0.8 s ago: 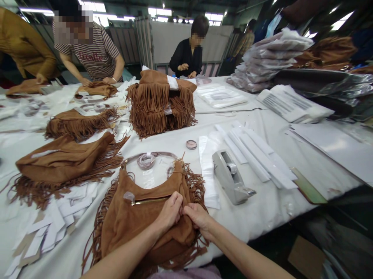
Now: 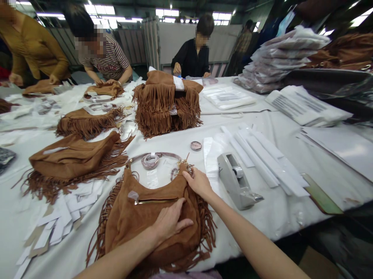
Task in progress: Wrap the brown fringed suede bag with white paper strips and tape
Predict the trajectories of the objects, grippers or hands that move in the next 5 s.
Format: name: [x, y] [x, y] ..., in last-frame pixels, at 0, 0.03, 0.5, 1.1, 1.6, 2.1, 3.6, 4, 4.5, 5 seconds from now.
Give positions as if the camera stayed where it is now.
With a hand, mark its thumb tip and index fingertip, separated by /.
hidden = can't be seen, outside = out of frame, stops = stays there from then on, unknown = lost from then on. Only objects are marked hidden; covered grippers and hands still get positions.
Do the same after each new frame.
brown fringed suede bag: [153, 221] [153, 220] [153, 221] [153, 213] [152, 218] [149, 215] [146, 219] [152, 215] [146, 230] [151, 221]
left hand: [190, 220]/[185, 200] [190, 221]/[185, 200] [191, 223]/[192, 205] [180, 218]/[188, 198] [168, 227]/[169, 213] [144, 249]/[146, 241] [127, 224]/[122, 227] [117, 230]/[110, 229] [117, 238]/[118, 226] [153, 259]/[158, 240]
right hand: [184, 173]/[189, 172] [183, 172]/[188, 172] [177, 170]/[183, 169] [168, 243]/[167, 225] [165, 240]/[158, 233] [153, 244]/[151, 242] [113, 220]/[121, 223] [133, 212]/[142, 216] [136, 207]/[142, 216] [183, 252]/[172, 238]

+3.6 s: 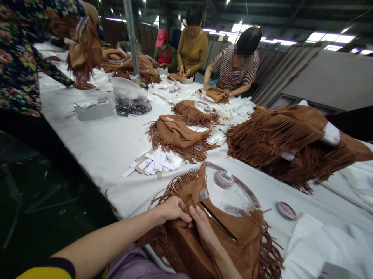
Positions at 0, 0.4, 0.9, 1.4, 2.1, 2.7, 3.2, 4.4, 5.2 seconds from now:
brown fringed suede bag: [211, 235] [211, 234] [206, 243] [206, 237] [205, 234] [208, 239] [205, 238] stops
left hand: [192, 218]/[184, 214] [180, 212]/[177, 206] [186, 222]/[191, 215] [198, 274]/[209, 264] [200, 262]/[200, 260] outside/[200, 264] [195, 259]/[196, 263] [176, 236]/[173, 233] [192, 264]/[190, 265]
right hand: [190, 206]/[187, 211] [196, 212]/[197, 221] [204, 212]/[199, 222] outside/[219, 278] outside outside outside outside outside/[200, 267]

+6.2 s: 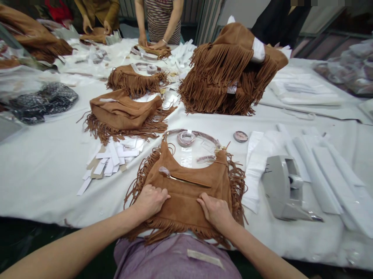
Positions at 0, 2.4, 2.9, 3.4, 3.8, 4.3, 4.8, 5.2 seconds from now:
long white paper strip: hidden [325, 159] [330, 161] [345, 169] [208, 185] [186, 199] [181, 204] [189, 208]
right hand: [200, 199]/[202, 202] [319, 171]/[316, 168] [320, 181]/[323, 181] [332, 200]/[318, 187] [233, 204]/[224, 195] [222, 200]/[213, 194] [219, 205]/[210, 201] [232, 192]/[227, 199]

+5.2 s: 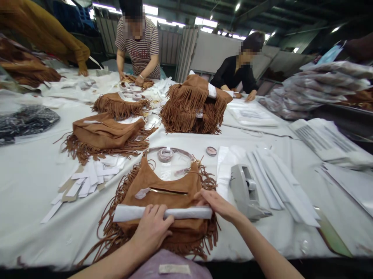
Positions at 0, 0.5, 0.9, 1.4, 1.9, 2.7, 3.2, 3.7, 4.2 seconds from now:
long white paper strip: [163, 213] [162, 211] [164, 211] [168, 214] [172, 221] stops
left hand: [170, 229]/[169, 220] [176, 221]/[171, 215] [181, 214]/[175, 211] [202, 206]/[190, 213] [192, 212]/[190, 213] [194, 206]/[191, 214] [197, 215]/[186, 216] [201, 212]/[186, 215] [199, 208]/[186, 216]
right hand: [200, 195]/[197, 203] [204, 214]/[201, 216] [202, 208]/[196, 207] [211, 223]/[205, 218] [204, 218]/[199, 220] [197, 212]/[202, 218] [210, 215]/[210, 217] [204, 209]/[206, 218] [197, 209]/[204, 216]

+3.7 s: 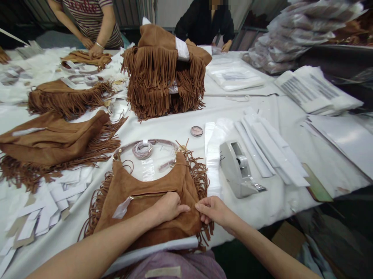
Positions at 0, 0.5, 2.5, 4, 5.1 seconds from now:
brown fringed suede bag: [149, 208] [149, 209] [149, 217] [147, 213] [149, 212]
long white paper strip: [149, 250] [149, 250] hidden [227, 197] [227, 197]
left hand: [191, 207]/[177, 212] [190, 204]/[177, 214] [154, 226]/[154, 225] [145, 240]/[153, 228] [146, 247]/[150, 241]
right hand: [194, 204]/[198, 212] [186, 206]/[195, 211] unknown

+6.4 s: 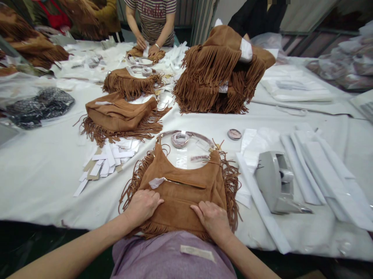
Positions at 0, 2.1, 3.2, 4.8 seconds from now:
brown fringed suede bag: [181, 195] [186, 191] [181, 193] [161, 166]
long white paper strip: [262, 205] hidden [182, 204] hidden
left hand: [161, 200]/[154, 202] [186, 224]/[190, 203] [183, 208]/[183, 207] unknown

